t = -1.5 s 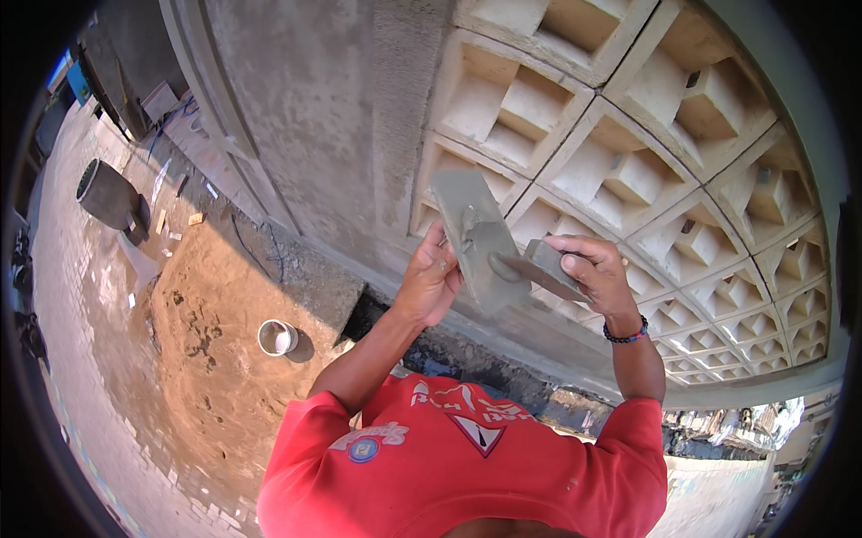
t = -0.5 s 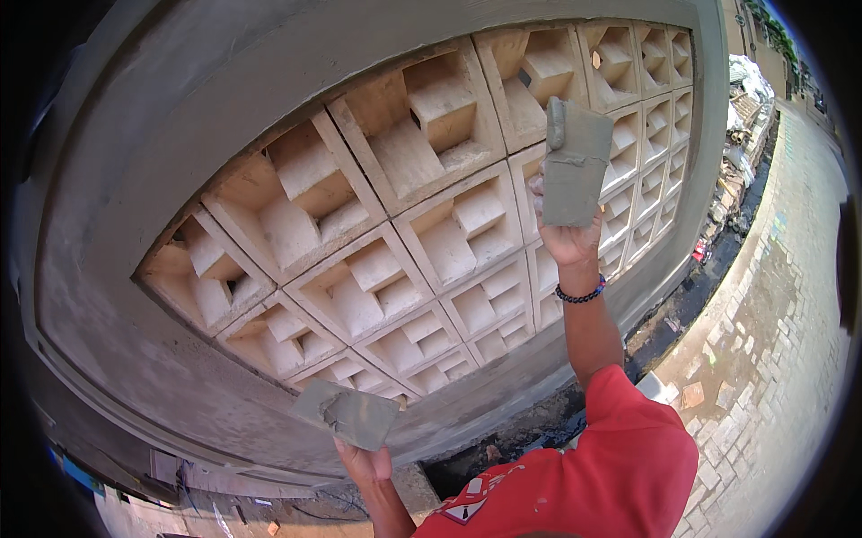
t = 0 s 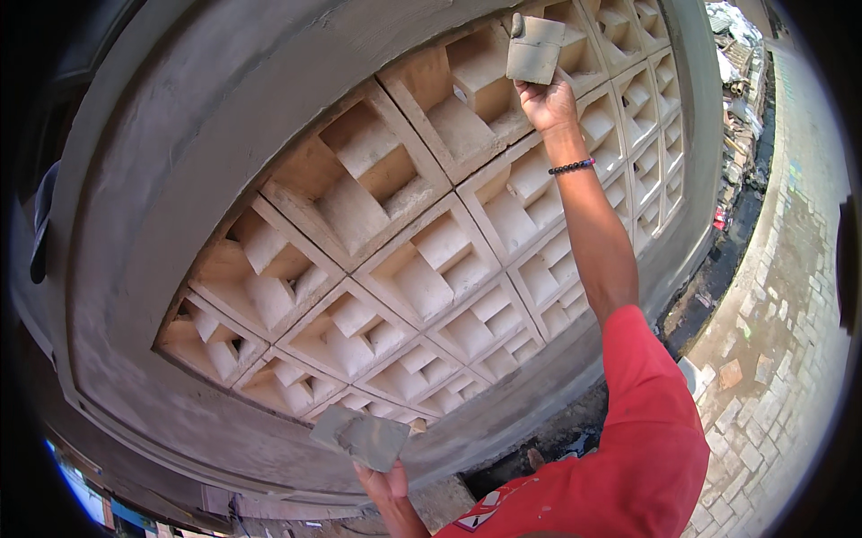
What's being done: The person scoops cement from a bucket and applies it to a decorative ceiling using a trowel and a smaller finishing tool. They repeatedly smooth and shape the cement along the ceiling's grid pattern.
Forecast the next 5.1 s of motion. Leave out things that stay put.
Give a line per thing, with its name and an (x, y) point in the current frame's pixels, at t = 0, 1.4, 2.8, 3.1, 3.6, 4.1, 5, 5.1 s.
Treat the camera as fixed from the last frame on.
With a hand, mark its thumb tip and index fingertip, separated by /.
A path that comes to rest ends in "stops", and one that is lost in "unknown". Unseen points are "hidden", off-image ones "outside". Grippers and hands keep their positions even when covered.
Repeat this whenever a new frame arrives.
large rectangular cement trowel: (360, 437) (366, 426) (369, 426) (369, 421) (373, 419) (383, 413) stops
small finishing trowel: (535, 50) (517, 12) (533, 10) (488, 25) (564, 34) (559, 9) (485, 13) (428, 58)
left hand: (355, 452)/(359, 432) (364, 443)/(366, 424) (370, 441)/(370, 424) (370, 436)/(372, 420) (374, 436)/(377, 419) (381, 429)/(385, 412) stops
right hand: (551, 59)/(540, 48) (529, 20)/(543, 16) (549, 19)/(553, 13) (501, 36)/(505, 26) (578, 47)/(575, 28) (573, 13)/outside (506, 19)/(505, 1) (455, 62)/(445, 39)

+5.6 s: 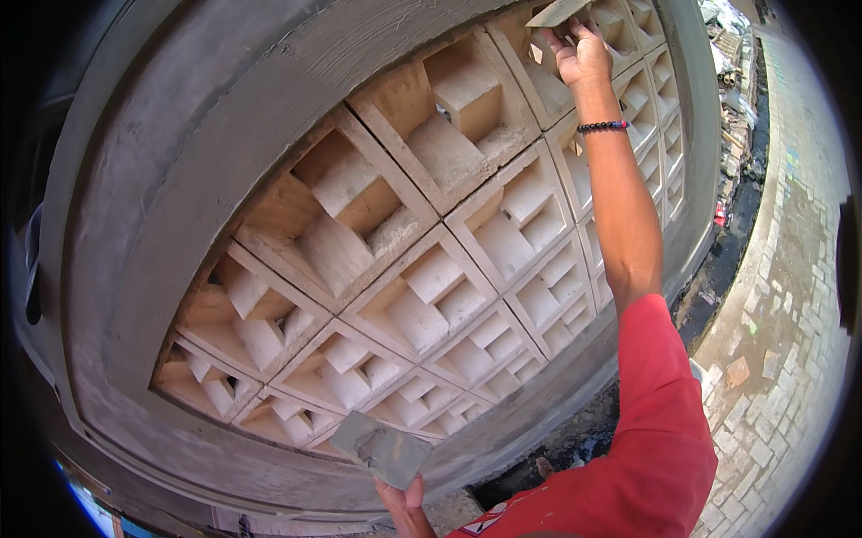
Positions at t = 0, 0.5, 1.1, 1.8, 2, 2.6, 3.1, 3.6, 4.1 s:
large rectangular cement trowel: (381, 449) (381, 451) (371, 460) (375, 453) (368, 461) (352, 469) (355, 472) (343, 486) (343, 488)
small finishing trowel: (562, 12) (481, 28) (406, 120) (463, 28) (331, 98) (485, 63) (409, 67) (199, 299) (354, 114)
left hand: (381, 464)/(383, 448) (376, 466)/(383, 447) (371, 473)/(372, 457) (370, 469)/(376, 452) (360, 477)/(368, 459) (349, 482)/(353, 467) (352, 486)/(359, 468) (344, 497)/(346, 482) (342, 499)/(344, 486)
right hand: (566, 25)/(570, 15) (493, 36)/(499, 22) (425, 133)/(440, 95) (477, 22)/outside (353, 96)/(349, 61) (496, 79)/(503, 55) (421, 78)/(431, 62) (204, 315)/(218, 280) (357, 117)/(374, 74)

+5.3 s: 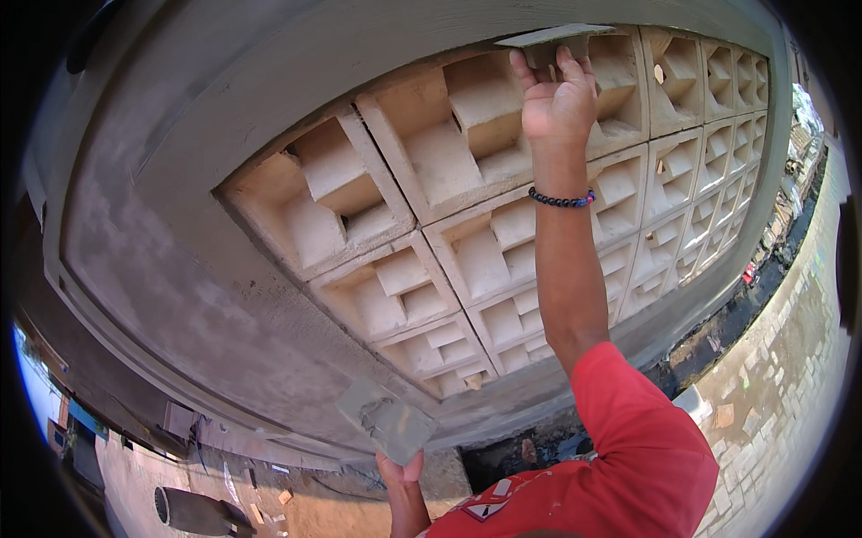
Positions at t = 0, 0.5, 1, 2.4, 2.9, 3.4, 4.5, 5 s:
large rectangular cement trowel: (387, 421) (379, 435) (384, 432) (371, 455) (370, 461) (365, 470) (372, 471) (374, 465)
small finishing trowel: (554, 39) (286, 149) (548, 28) (208, 169) (304, 173) (269, 163) (271, 160) (397, 86)
left hand: (381, 434)/(387, 418) (372, 449)/(376, 430) (375, 446)/(380, 427) (367, 469)/(370, 449) (365, 476)/(368, 458) (360, 488)/(364, 466) (370, 484)/(371, 467) (370, 479)/(374, 460)
right hand: (561, 53)/(573, 42) (287, 167)/(311, 142) (552, 30)/(574, 7) (220, 168)/(203, 141) (306, 192)/(319, 163) (271, 182)/(286, 157) (272, 179)/(291, 155) (396, 98)/(414, 83)

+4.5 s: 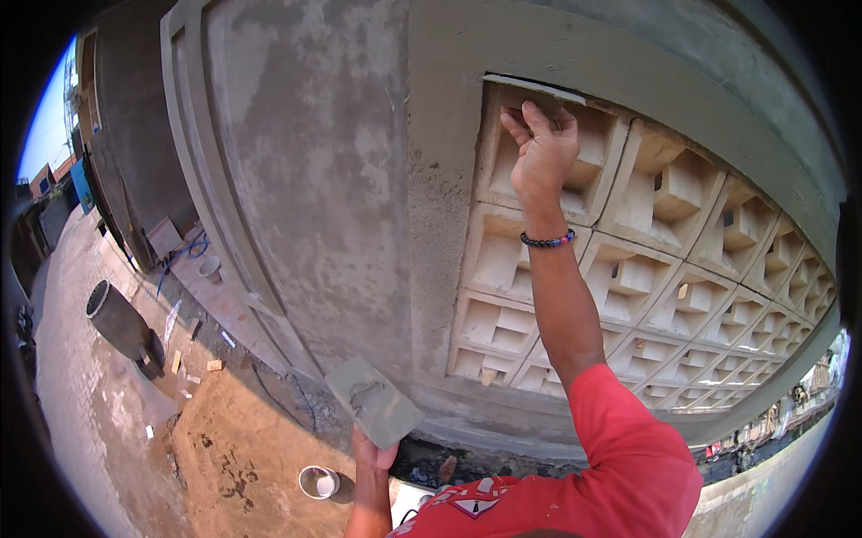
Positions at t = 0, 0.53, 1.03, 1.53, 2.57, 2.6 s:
large rectangular cement trowel: (374, 402) (382, 398) (426, 383) (515, 377) (547, 422) (545, 422)
small finishing trowel: (535, 93) (651, 130) (663, 237) (576, 324) (617, 422) (615, 429)
left hand: (364, 413)/(375, 398) (369, 408)/(383, 393) (413, 385)/(427, 372) (494, 388)/(507, 365) (525, 425)/(543, 415) (526, 428)/(542, 419)
right hand: (530, 106)/(547, 103) (649, 138)/(658, 137) (682, 246)/(672, 215) (593, 331)/(585, 296) (629, 428)/(625, 408) (628, 433)/(622, 415)

